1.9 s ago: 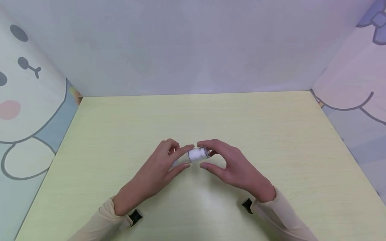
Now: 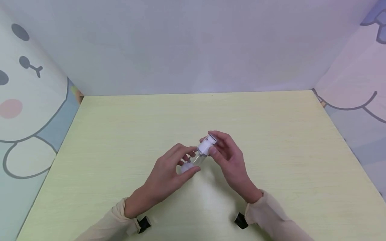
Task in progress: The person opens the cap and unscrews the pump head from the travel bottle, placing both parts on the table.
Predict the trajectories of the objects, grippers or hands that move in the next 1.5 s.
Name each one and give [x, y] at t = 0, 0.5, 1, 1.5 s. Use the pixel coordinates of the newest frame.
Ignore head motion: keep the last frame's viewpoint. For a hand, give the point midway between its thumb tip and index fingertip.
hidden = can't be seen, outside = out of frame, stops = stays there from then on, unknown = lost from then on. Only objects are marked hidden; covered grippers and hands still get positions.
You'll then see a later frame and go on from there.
clear plastic cap: [208, 143] [211, 144] [213, 141] [221, 133]
right hand: [209, 142] [212, 142] [215, 141] [225, 133]

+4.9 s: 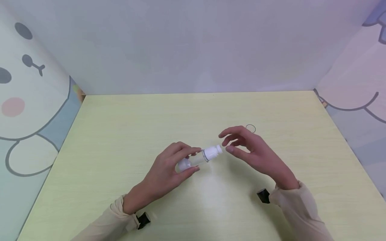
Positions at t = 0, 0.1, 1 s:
right hand: [226, 143] [223, 147] [209, 160]

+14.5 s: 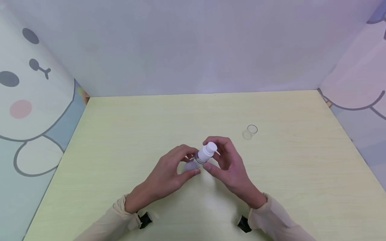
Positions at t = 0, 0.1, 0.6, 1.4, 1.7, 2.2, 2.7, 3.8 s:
white pump head: [207, 151] [208, 152] [208, 152] [209, 154] [209, 153] [211, 150] [216, 144] [212, 139]
right hand: [206, 154] [205, 155] [206, 155] [205, 156] [206, 156] [209, 153] [215, 147] [216, 142]

